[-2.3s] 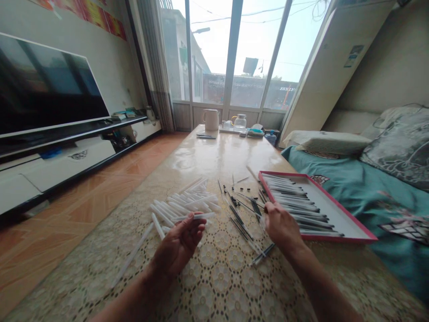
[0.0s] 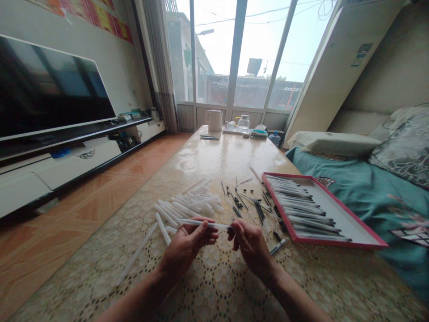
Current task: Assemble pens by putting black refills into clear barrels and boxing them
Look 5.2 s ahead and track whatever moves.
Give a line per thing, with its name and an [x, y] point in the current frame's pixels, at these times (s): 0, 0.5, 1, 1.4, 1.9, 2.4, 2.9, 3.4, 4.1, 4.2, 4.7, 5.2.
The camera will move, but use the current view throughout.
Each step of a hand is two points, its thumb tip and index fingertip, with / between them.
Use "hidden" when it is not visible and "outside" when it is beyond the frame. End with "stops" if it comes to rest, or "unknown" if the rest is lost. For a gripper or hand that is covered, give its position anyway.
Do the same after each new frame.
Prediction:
clear pen barrel: [206, 224] [205, 224] [205, 223] [205, 223] [206, 224] [206, 224] [206, 225] [203, 226] [226, 215] stops
left hand: [210, 223]/[213, 224] [210, 223]/[213, 224] [210, 223]/[213, 224] [209, 221]/[212, 223] [210, 223]/[213, 224] [210, 222]/[213, 224] [210, 224]/[213, 224] [215, 228]/[212, 228] [203, 233]/[212, 228] stops
right hand: [234, 224]/[231, 240] [230, 227]/[228, 239] [228, 230]/[227, 232] [228, 230]/[227, 233] [229, 229]/[230, 242] [229, 229]/[230, 242] [228, 229]/[231, 244] [227, 229]/[225, 234] [234, 226]/[231, 223] [234, 226]/[231, 225] [232, 227]/[230, 226] [233, 228]/[232, 231]

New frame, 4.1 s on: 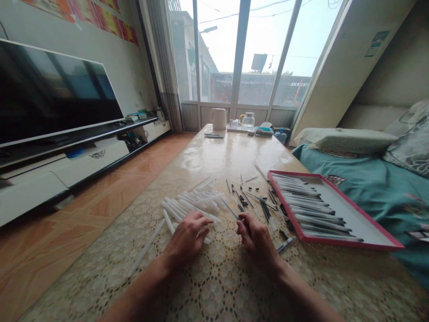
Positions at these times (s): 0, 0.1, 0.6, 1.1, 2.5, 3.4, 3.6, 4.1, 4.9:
clear pen barrel: [232, 212] [232, 212] [231, 214] [231, 215] [220, 225] [222, 229] [222, 231] [258, 199] [298, 186]
left hand: [209, 229]/[218, 225] [208, 230]/[221, 224] [212, 228]/[224, 217] [209, 228]/[217, 223] [212, 215]/[207, 227] [213, 223]/[210, 236] [215, 227]/[213, 239] [209, 214]/[209, 207] [205, 211]/[205, 208]
right hand: [240, 223]/[236, 221] [239, 223]/[236, 222] [238, 224]/[235, 223] [239, 225]/[237, 228] [233, 232]/[234, 238] [230, 235]/[235, 251] [230, 234]/[237, 254] [265, 207]/[258, 202] [308, 190]/[302, 189]

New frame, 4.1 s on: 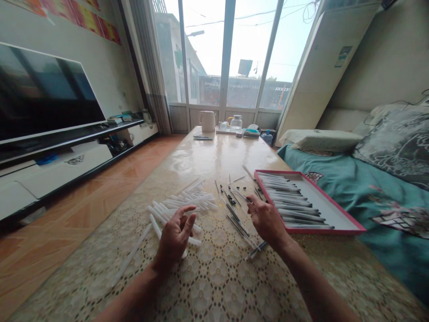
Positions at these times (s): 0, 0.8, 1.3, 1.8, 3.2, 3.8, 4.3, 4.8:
clear pen barrel: [244, 198] [281, 184] hidden hidden hidden hidden hidden hidden
clear pen barrel: hidden hidden [182, 210] [183, 211] [189, 216] [186, 214] [197, 223] [188, 212]
black pen refill: hidden hidden hidden hidden [241, 202] [223, 217] [212, 225] hidden
left hand: [196, 215]/[197, 209] [192, 212]/[193, 210] [176, 204]/[177, 205] [181, 206]/[182, 208] [190, 214]/[192, 215] [185, 213]/[186, 215] [204, 221]/[204, 221] [187, 215]/[187, 212]
right hand: [250, 205]/[244, 201] [289, 187]/[285, 186] [231, 210]/[228, 212] [221, 209]/[220, 210] [245, 208]/[243, 207] [236, 219]/[232, 222] [227, 223]/[224, 219] [243, 207]/[241, 208]

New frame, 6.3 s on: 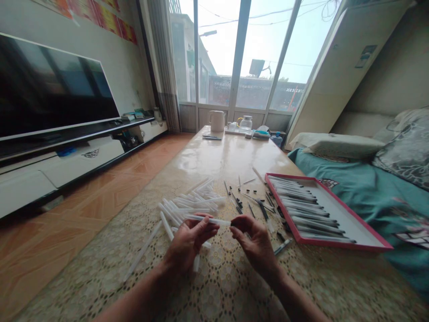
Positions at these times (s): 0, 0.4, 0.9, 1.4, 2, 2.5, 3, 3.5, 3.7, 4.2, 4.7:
clear pen barrel: [208, 220] [208, 220] [209, 221] [210, 222] [210, 222] [209, 221] [210, 221] [211, 223] [211, 223] [222, 223] [229, 217]
right hand: [231, 228]/[231, 227] [231, 228]/[231, 227] [238, 223]/[233, 235] [233, 228]/[232, 233] [235, 228]/[234, 242] [233, 231]/[232, 233] [234, 230]/[233, 237] [235, 231]/[235, 243] [234, 229]/[235, 245] [232, 233]/[228, 236] [237, 228]/[235, 231]

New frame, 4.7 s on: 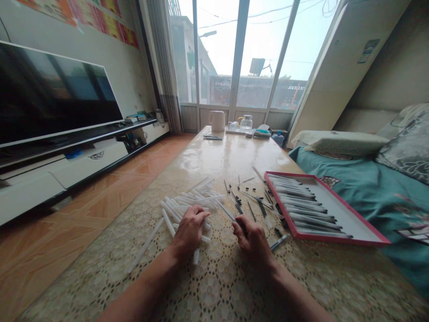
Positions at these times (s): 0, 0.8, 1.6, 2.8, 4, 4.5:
clear pen barrel: [228, 214] [226, 223] [222, 222] [227, 217] [288, 190] hidden
left hand: [205, 221]/[216, 215] [204, 208]/[205, 211] [212, 216]/[212, 218] [212, 217]/[213, 211] [204, 212]/[206, 210] [193, 239]/[201, 240]
right hand: [235, 224]/[233, 227] [239, 234]/[233, 231] [234, 228]/[232, 232] [234, 224]/[234, 235] [292, 194]/[288, 193] [255, 217]/[252, 220]

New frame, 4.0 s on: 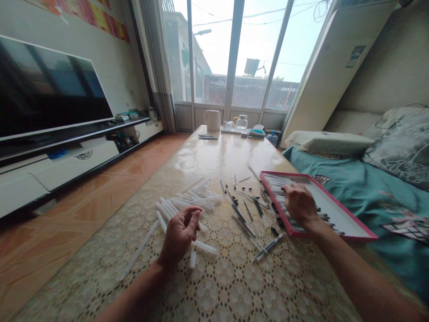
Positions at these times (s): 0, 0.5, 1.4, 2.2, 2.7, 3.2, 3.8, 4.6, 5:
clear pen barrel: [194, 219] [194, 219] [204, 227] [191, 213] [198, 216] [203, 215] [199, 212] [208, 220] [208, 220]
black pen refill: hidden [243, 230] [243, 228] [232, 227] [229, 229] [227, 217] hidden hidden hidden
left hand: [201, 213]/[202, 212] [189, 242]/[198, 243] [208, 221]/[205, 221] [189, 211]/[190, 213] [195, 212]/[195, 215] [202, 216]/[203, 214] [197, 213]/[196, 211] [207, 218]/[206, 216] [209, 219]/[207, 217]
right hand: [287, 193]/[283, 192] [252, 217]/[249, 220] [245, 229]/[245, 230] [239, 234]/[239, 237] [237, 235]/[237, 237] [261, 214]/[252, 219] [275, 225]/[270, 224] [233, 229]/[232, 226] [231, 229]/[233, 228]

